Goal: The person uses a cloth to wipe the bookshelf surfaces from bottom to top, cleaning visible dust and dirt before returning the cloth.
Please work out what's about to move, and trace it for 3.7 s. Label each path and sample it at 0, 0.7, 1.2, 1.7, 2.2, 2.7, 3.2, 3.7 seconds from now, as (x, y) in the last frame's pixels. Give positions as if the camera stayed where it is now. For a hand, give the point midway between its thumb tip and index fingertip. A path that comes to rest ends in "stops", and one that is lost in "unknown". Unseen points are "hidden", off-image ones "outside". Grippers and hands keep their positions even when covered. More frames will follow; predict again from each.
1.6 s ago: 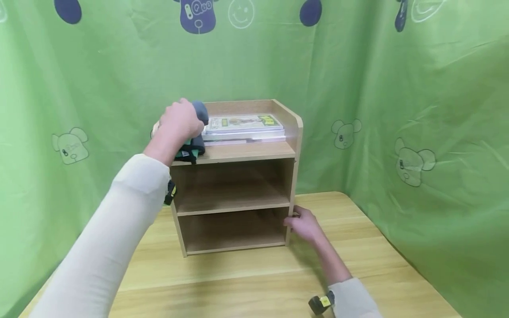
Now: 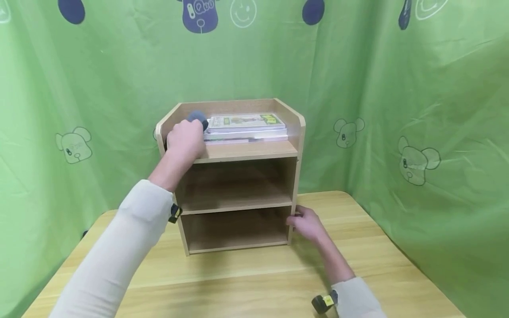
left hand: (211, 140) (208, 136) (207, 141) (210, 131) (214, 124) (209, 133) (206, 141) (210, 135)

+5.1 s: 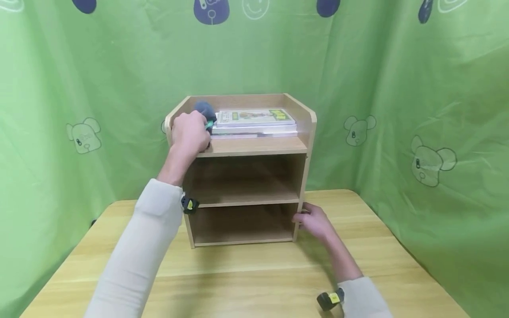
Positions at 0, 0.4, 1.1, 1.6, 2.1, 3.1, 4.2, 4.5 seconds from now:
gray and green cleaning cloth: hidden (201, 121) (204, 113) (204, 112) (200, 113) (198, 137) (174, 117) (138, 64)

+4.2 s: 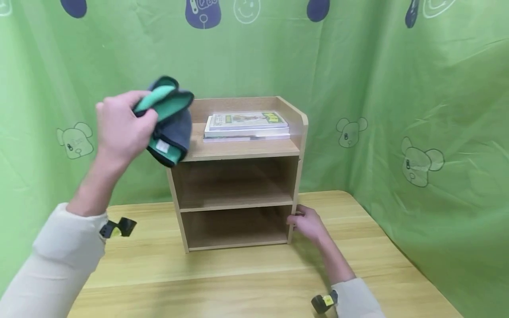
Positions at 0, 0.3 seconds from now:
gray and green cleaning cloth: (165, 121) (128, 70)
left hand: (165, 103) (130, 60)

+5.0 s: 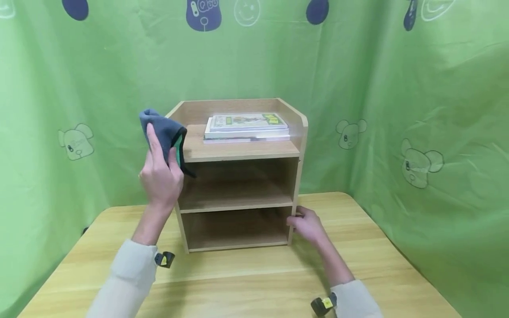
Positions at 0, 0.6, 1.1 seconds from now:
gray and green cleaning cloth: (166, 138) (179, 120) (183, 119)
left hand: (177, 136) (192, 120) (193, 117)

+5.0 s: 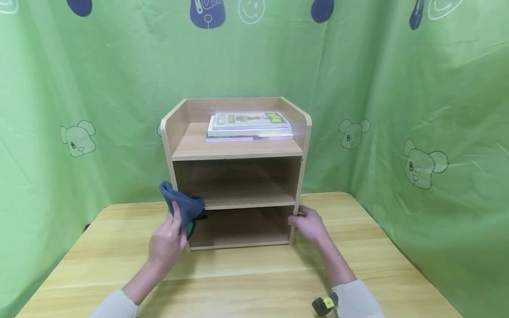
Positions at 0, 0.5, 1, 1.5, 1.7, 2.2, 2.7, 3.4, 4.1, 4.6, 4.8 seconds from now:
gray and green cleaning cloth: (184, 208) (187, 233) (190, 258) (186, 262) (185, 254) (181, 238) (170, 174) (168, 159) (180, 210) (186, 240) (188, 247)
left hand: (195, 214) (198, 238) (199, 259) (198, 254) (201, 247) (194, 230) (176, 170) (171, 158) (185, 209) (198, 237) (200, 242)

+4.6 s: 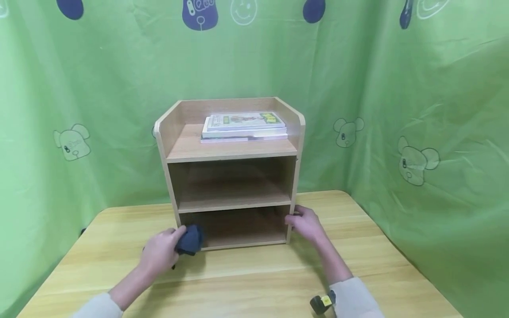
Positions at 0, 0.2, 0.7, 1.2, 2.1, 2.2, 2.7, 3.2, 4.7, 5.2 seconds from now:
gray and green cleaning cloth: (182, 242) (184, 248) (185, 259) (196, 231) (174, 162) (174, 165) (174, 169) (181, 169) (253, 160) (204, 166)
left hand: (195, 238) (197, 244) (202, 254) (207, 229) (178, 157) (179, 159) (193, 165) (208, 162) (277, 155) (223, 162)

